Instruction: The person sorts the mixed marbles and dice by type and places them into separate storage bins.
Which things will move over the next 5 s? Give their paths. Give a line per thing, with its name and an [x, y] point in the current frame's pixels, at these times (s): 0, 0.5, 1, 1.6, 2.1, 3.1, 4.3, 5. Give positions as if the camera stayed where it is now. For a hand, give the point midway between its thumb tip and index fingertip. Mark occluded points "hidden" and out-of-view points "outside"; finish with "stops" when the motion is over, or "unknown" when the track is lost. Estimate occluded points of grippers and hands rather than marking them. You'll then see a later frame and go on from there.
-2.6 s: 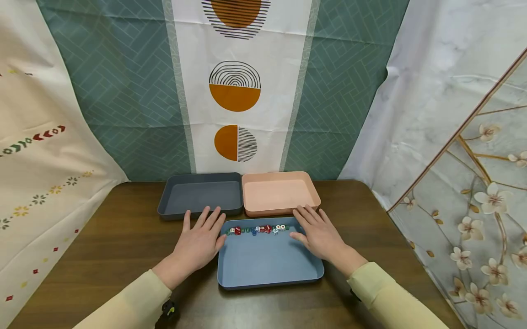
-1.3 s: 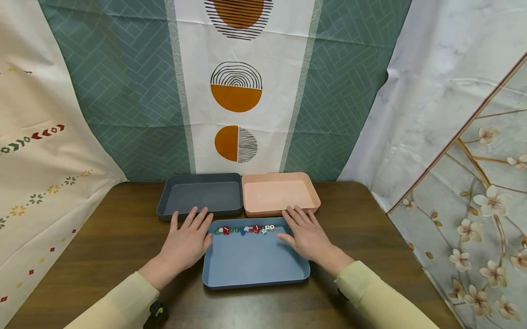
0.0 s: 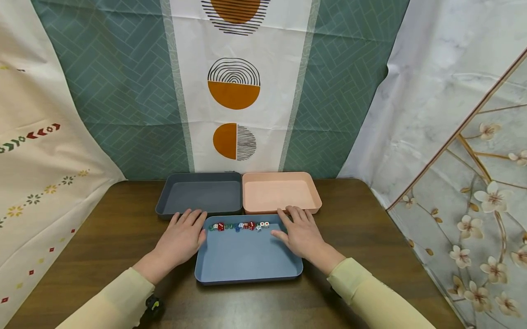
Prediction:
right hand: [272, 221] [272, 221] [280, 216] [284, 220] [282, 229] [284, 230] [285, 234] [278, 233]

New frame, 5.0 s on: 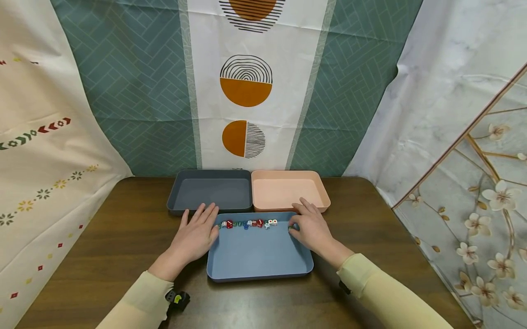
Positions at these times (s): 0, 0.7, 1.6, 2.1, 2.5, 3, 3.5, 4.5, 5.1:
green glass marble: [287, 223] [288, 226] [280, 210] [278, 200] [275, 197] [272, 193] [267, 193] [260, 190] [261, 188]
right hand: [288, 231] [287, 231] [278, 214] [278, 204] [274, 201] [270, 196] [266, 195] [259, 191] [259, 189]

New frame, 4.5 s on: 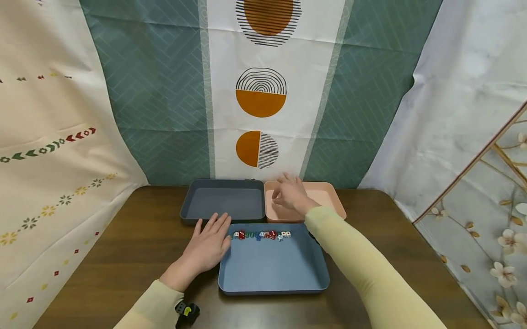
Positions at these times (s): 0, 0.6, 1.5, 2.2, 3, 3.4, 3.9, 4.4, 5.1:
right hand: [272, 201] [272, 199] [269, 196] [275, 200] [283, 224] [282, 231] [281, 234] [280, 236] [277, 240]

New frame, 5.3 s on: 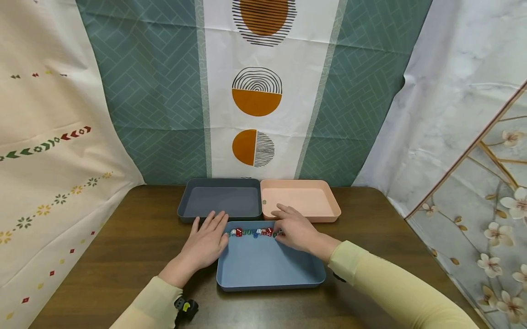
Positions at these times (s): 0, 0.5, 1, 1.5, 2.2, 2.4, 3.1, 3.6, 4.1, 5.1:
green glass marble: [275, 231] [275, 231] [275, 233] [276, 226] [279, 212] [280, 208] [281, 200] [279, 198] [275, 199] [270, 200]
right hand: [273, 238] [272, 239] [274, 237] [275, 229] [278, 216] [279, 213] [280, 203] [277, 201] [275, 200] [270, 201]

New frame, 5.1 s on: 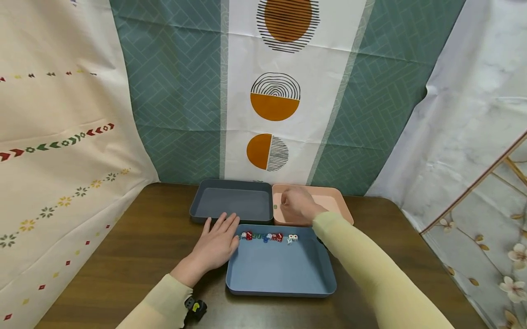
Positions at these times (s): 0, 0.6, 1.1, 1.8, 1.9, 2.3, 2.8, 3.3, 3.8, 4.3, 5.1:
right hand: [282, 206] [280, 207] [284, 204] [287, 205] [286, 205] [282, 211] [277, 223] [271, 233] [269, 237] [267, 240] [265, 242]

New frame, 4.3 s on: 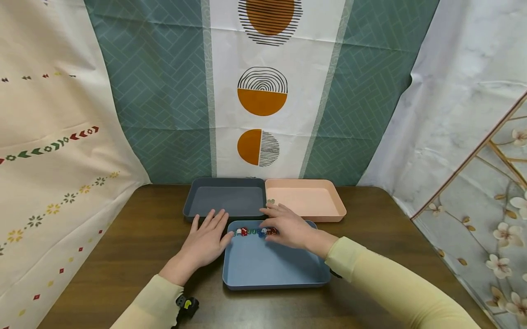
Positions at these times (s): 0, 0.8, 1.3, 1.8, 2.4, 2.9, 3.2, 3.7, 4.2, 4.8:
blue glass marble: [260, 235] [260, 235] [260, 235] [263, 237] [264, 237] [265, 237] [267, 235] [272, 224] [279, 217] [289, 205]
right hand: [260, 235] [258, 237] [260, 238] [262, 240] [264, 241] [263, 240] [266, 238] [273, 227] [279, 221] [288, 208]

